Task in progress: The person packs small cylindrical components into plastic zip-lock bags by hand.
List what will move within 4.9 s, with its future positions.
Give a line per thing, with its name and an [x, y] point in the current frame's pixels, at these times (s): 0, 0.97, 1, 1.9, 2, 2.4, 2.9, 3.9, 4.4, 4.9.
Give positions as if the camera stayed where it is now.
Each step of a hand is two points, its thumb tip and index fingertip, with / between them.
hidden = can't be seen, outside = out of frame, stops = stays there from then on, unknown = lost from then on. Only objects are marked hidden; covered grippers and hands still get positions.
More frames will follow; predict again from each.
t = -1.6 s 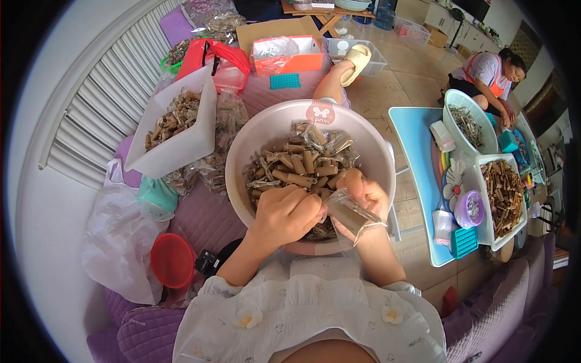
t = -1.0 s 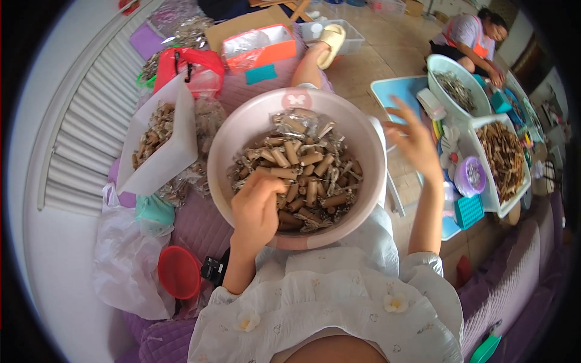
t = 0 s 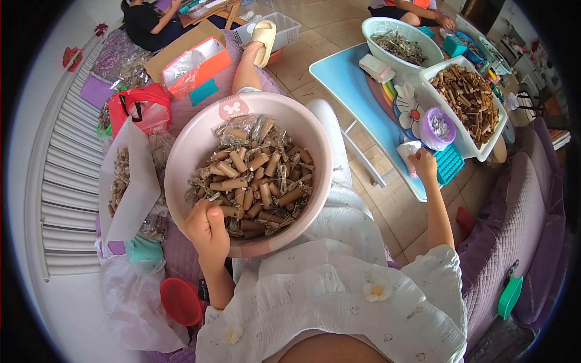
small clear zip-lock bag: hidden hidden hidden [420, 159] [420, 159] [348, 177] [246, 226] [244, 268] [219, 259] [239, 202]
brown cylindrical component with wire: hidden hidden hidden hidden hidden hidden hidden [270, 142] [252, 134] [229, 165]
left hand: [215, 204]/[214, 217] [185, 206]/[198, 213] [186, 205]/[200, 213] [195, 202]/[208, 209] [199, 199]/[209, 203] [195, 211]/[244, 217] [243, 246]/[251, 236] [230, 273]/[249, 256] [211, 272]/[213, 244] [232, 204]/[233, 195]
right hand: [410, 157]/[418, 159] [418, 158]/[423, 163] [418, 159]/[423, 165] [425, 153]/[427, 158] [426, 152]/[429, 156] [368, 176]/[364, 173] [259, 194]/[263, 183] [280, 148]/[285, 145] [261, 138]/[254, 145] [242, 164]/[232, 157]

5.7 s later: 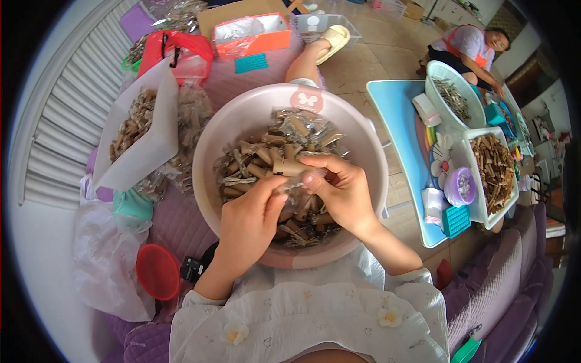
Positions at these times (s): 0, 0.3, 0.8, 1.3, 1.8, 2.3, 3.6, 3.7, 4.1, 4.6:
small clear zip-lock bag: [294, 192] [284, 186] [298, 194] [303, 206] [308, 200] [294, 201] [290, 199] [289, 200] [293, 201] [299, 216]
brown cylindrical component with wire: [289, 168] [344, 146] [325, 163] [322, 183] [335, 164] [326, 179] [320, 174] [324, 170] [320, 172] [305, 202]
left hand: [282, 197]/[278, 181] [275, 198]/[267, 173] [290, 204]/[282, 179] [291, 207]/[287, 184] [288, 211]/[284, 185] [284, 205]/[279, 181] [283, 202]/[276, 177] [286, 204]/[279, 179] [289, 208]/[282, 178] [301, 218]/[294, 191]
right hand: [305, 177]/[302, 161] [350, 164]/[352, 143] [341, 181]/[349, 162] [339, 187]/[338, 170] [350, 181]/[356, 161] [341, 189]/[346, 168] [333, 180]/[333, 166] [339, 176]/[341, 162] [334, 184]/[340, 169] [321, 204]/[318, 189]

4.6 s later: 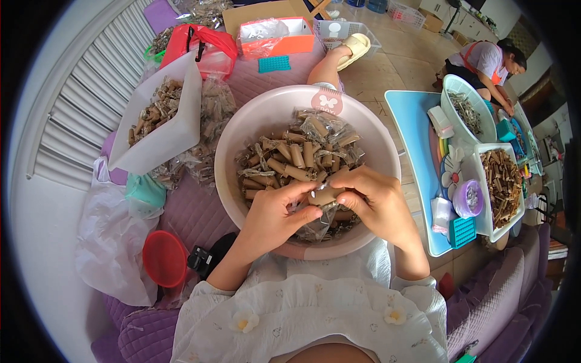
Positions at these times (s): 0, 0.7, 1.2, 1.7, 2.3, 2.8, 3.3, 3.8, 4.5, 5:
small clear zip-lock bag: [318, 209] [323, 220] [330, 205] [328, 204] [329, 201] [327, 229] [352, 230] [352, 221] [361, 232] [344, 156]
brown cylindrical component with wire: [326, 194] [330, 220] [324, 203] [321, 207] [327, 209] [326, 230] [350, 231] [351, 227] [357, 234] [340, 161]
left hand: [319, 211]/[315, 185] [330, 235]/[328, 194] [327, 218]/[320, 173] [329, 215]/[320, 178] [300, 188]/[305, 177] [317, 206]/[320, 200] [248, 168]/[256, 165] [334, 211]/[323, 214] [328, 216]/[314, 224] [320, 197]/[304, 205]
right hand: [340, 197]/[339, 183] [339, 225]/[336, 206] [323, 234]/[327, 204] [326, 222]/[335, 187] [340, 195]/[330, 191] [329, 215]/[328, 208] [355, 220]/[351, 220] [365, 200]/[352, 204] [372, 192]/[363, 204] [342, 144]/[350, 142]

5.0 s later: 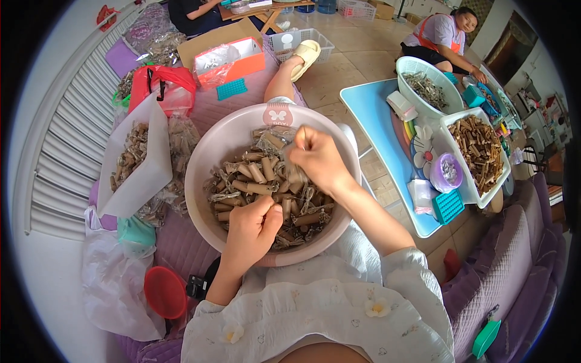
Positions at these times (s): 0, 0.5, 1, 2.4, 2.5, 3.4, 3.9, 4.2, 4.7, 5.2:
small clear zip-lock bag: [295, 165] [296, 143] [296, 143] hidden hidden hidden hidden hidden hidden hidden
brown cylindrical component with wire: [294, 170] [296, 151] [296, 151] hidden hidden hidden hidden hidden hidden hidden
small clear zip-lock bag: hidden hidden [418, 191] [302, 192] [304, 191] [271, 185] [260, 186] [302, 212] [292, 206] [273, 198]
brown cylindrical component with wire: hidden hidden hidden hidden hidden hidden [296, 200] [289, 159] [280, 179] [274, 185]
left hand: [278, 208]/[265, 218] [287, 219]/[277, 228] [288, 219]/[281, 225] [277, 202]/[289, 200] [279, 203]/[288, 196] [267, 206]/[259, 186] [253, 195]/[256, 192] [282, 211]/[283, 206] [283, 211]/[282, 206] [260, 202]/[255, 196]
right hand: [292, 154]/[299, 150] [433, 173]/[434, 167] [419, 190]/[421, 189] [302, 191]/[317, 146] [307, 187]/[315, 150] [316, 182]/[312, 180] [295, 203]/[292, 195] [299, 161]/[300, 162] [284, 190]/[295, 174] [280, 195]/[279, 177]

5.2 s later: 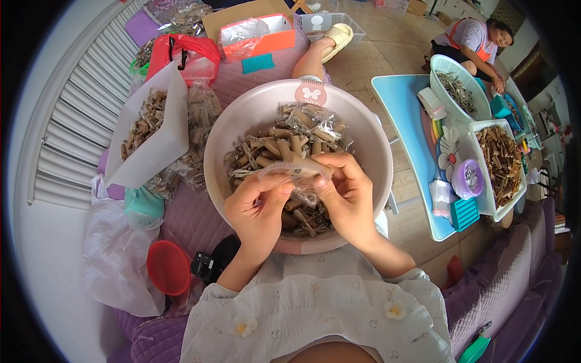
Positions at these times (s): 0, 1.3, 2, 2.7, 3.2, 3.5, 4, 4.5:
small clear zip-lock bag: [296, 180] [318, 192] [313, 201] [295, 193] [309, 185] [325, 192] [315, 195] [317, 190]
brown cylindrical component with wire: [309, 168] [345, 179] [331, 195] [296, 193] [306, 188] [318, 197] stops
left hand: [291, 185]/[285, 178] [321, 201]/[317, 184] [325, 209]/[320, 179] [308, 197]/[299, 161] [310, 205]/[289, 158] [320, 211]/[308, 169] [309, 197]/[301, 173] [306, 190]/[293, 168]
right hand: [314, 179]/[314, 159] [353, 189]/[361, 167] [340, 198]/[341, 179] [306, 218]/[305, 178] [310, 203]/[311, 165] [347, 195]/[327, 166] [328, 191]/[310, 180] [330, 190]/[306, 182]

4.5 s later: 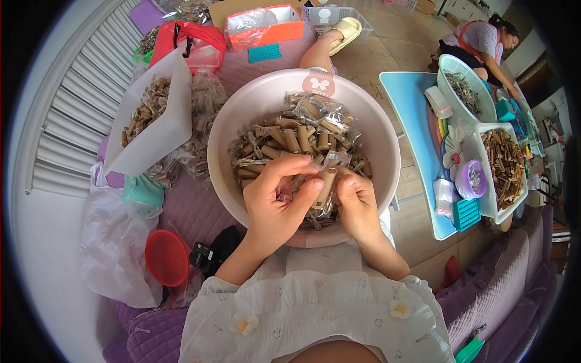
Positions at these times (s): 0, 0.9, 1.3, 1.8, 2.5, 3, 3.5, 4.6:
small clear zip-lock bag: [327, 181] [330, 215] [354, 238] [349, 196] [351, 190] [339, 216] [338, 216] [357, 226]
brown cylindrical component with wire: [325, 186] hidden hidden [354, 197] [354, 190] [337, 214] [336, 217] [355, 229]
left hand: [316, 181]/[304, 158] [325, 189]/[325, 185] [271, 167]/[275, 166] [324, 186]/[322, 197] [292, 209]/[289, 218] [335, 201]/[313, 208] [324, 190]/[310, 204] [331, 216]/[296, 212]
right hand: [341, 182]/[315, 173] [334, 210]/[339, 201] [345, 228]/[346, 222] [358, 181]/[355, 175] [370, 171]/[362, 170] [352, 187]/[343, 185] [341, 195]/[337, 190] [333, 206]/[369, 207]

